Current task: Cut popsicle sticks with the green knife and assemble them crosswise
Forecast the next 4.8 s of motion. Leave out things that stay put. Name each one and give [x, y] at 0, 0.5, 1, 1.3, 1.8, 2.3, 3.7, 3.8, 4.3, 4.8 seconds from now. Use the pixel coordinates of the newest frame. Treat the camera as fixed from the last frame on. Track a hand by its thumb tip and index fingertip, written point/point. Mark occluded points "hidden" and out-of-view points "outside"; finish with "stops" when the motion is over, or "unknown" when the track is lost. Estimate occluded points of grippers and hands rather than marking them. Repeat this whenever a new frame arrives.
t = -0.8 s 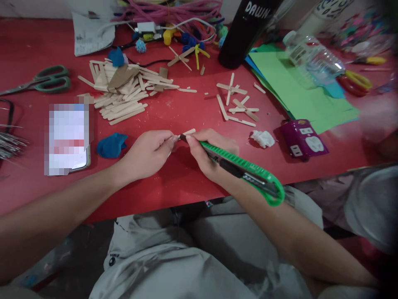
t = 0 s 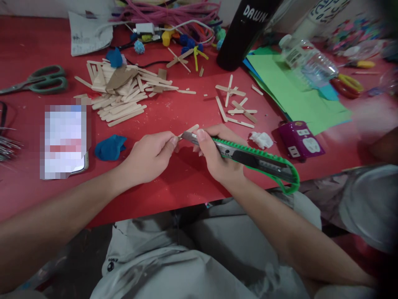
green utility knife: [243, 156] [237, 166] [234, 166] [231, 168] [236, 164] [242, 162] [242, 166] [241, 166] [241, 166] [233, 163]
right hand: [199, 132]/[194, 140] [193, 141]/[190, 146] [192, 140]/[189, 146] [190, 143]/[186, 145] [197, 139]/[190, 139] [202, 136]/[195, 140] [199, 139]/[193, 141] [199, 139]/[193, 141] [198, 140]/[192, 144] [189, 141]/[188, 148]

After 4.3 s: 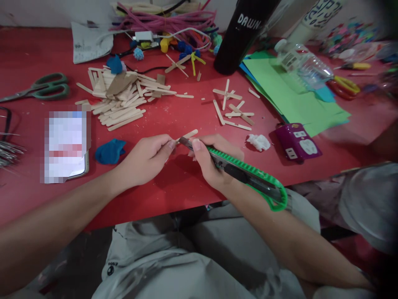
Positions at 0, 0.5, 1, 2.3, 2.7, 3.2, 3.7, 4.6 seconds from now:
green utility knife: [236, 169] [229, 166] [232, 164] [229, 160] [230, 156] [229, 157] [229, 155] [230, 151]
wooden popsicle stick: [186, 136] [184, 139] [184, 141] [177, 143] stops
right hand: [194, 144]/[190, 147] [187, 145]/[186, 152] [189, 142]/[187, 148] [185, 142]/[186, 150] stops

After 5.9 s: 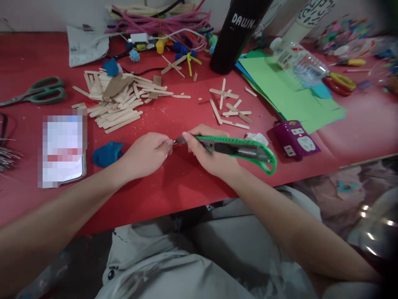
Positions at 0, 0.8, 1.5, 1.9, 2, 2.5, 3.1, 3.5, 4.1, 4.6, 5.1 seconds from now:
green utility knife: [227, 148] [227, 156] [228, 158] [225, 161] [227, 155] [227, 149] [223, 164] [228, 149] [231, 142] [238, 130] [237, 137]
wooden popsicle stick: [173, 143] [174, 142] [174, 143] [174, 143] [174, 143] [174, 142] [174, 142] [174, 142] [175, 142] [178, 135] [186, 150]
left hand: [171, 145]/[163, 157] [172, 143]/[163, 156] [172, 144]/[163, 156] [171, 144]/[163, 156] [172, 143]/[162, 156] [172, 143]/[163, 156] [170, 145]/[162, 156] [171, 145]/[163, 157] [174, 142]/[165, 156] [171, 143]/[169, 153] [177, 150]/[170, 161]
right hand: [181, 141]/[183, 148] [181, 142]/[182, 148] [181, 140]/[183, 147] [180, 144]/[181, 149] [181, 141]/[182, 148] [181, 141]/[182, 148] [180, 143]/[181, 147] [181, 142]/[181, 147] [189, 130]/[187, 142] [214, 114]/[201, 130] [219, 120]/[197, 129]

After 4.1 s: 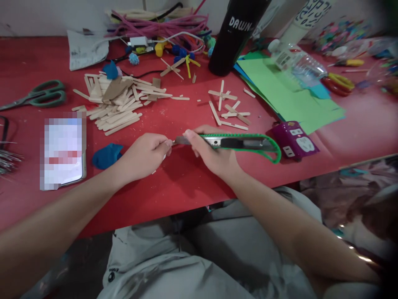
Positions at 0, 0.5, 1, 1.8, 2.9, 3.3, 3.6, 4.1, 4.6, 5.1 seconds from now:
green utility knife: [229, 143] [236, 132] [235, 138] [222, 163] [225, 159] [225, 170] [223, 174] [223, 160] [224, 172] [224, 160]
wooden popsicle stick: [174, 143] [177, 137] [185, 151] [170, 147] [165, 166] stops
left hand: [173, 143]/[164, 157] [170, 144]/[168, 154] [175, 151]/[169, 163] [164, 127]/[154, 144] [171, 145]/[160, 158] stops
right hand: [187, 132]/[186, 143] [212, 116]/[200, 131] [217, 122]/[195, 131] [180, 161]/[177, 152] [178, 165]/[175, 161] [175, 170]/[173, 168] [174, 166]/[172, 172] [173, 161]/[173, 168] [175, 168]/[175, 179] [176, 163]/[172, 167]

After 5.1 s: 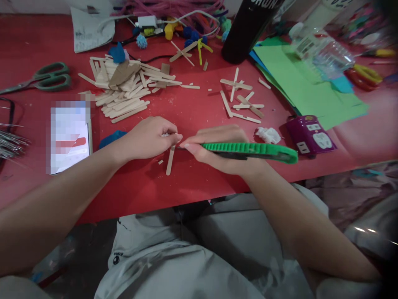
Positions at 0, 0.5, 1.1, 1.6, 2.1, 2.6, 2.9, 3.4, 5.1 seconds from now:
green utility knife: [239, 150] [236, 170] [239, 155] [236, 172] [235, 142] [234, 161] [234, 155] [235, 141] hidden
wooden popsicle stick: [170, 159] [170, 159] [170, 159] [170, 159] [169, 157] [171, 155] [171, 153] [170, 154] [176, 148]
left hand: [179, 138]/[167, 148] [181, 138]/[166, 148] [181, 139]/[167, 149] [180, 139]/[168, 150] [180, 137]/[169, 148] [180, 134]/[171, 145] [180, 134]/[171, 145] [180, 134]/[171, 144] [182, 127]/[168, 140]
right hand: [187, 153]/[182, 157] [187, 158]/[183, 161] [185, 156]/[184, 164] [184, 156]/[184, 165] [186, 149]/[181, 154] [184, 152]/[182, 161] [184, 150]/[184, 159] [184, 147]/[180, 153] unknown

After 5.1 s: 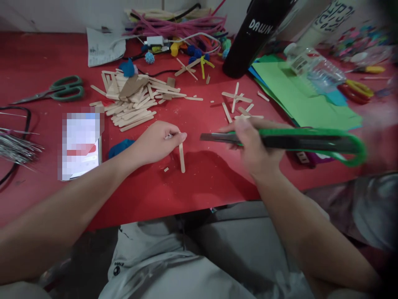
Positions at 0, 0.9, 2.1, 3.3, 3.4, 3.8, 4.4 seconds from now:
green utility knife: hidden [251, 151] [240, 174] [257, 154] [259, 154] [261, 152] [305, 132]
wooden popsicle stick: [182, 155] [184, 155] [183, 154] [194, 153] [196, 152] [196, 153] [194, 147]
left hand: [187, 135]/[174, 148] [189, 135]/[178, 147] [185, 133]/[176, 147] [188, 144]/[176, 154] [187, 143]/[175, 154] [188, 144]/[175, 154] [185, 139]/[168, 151]

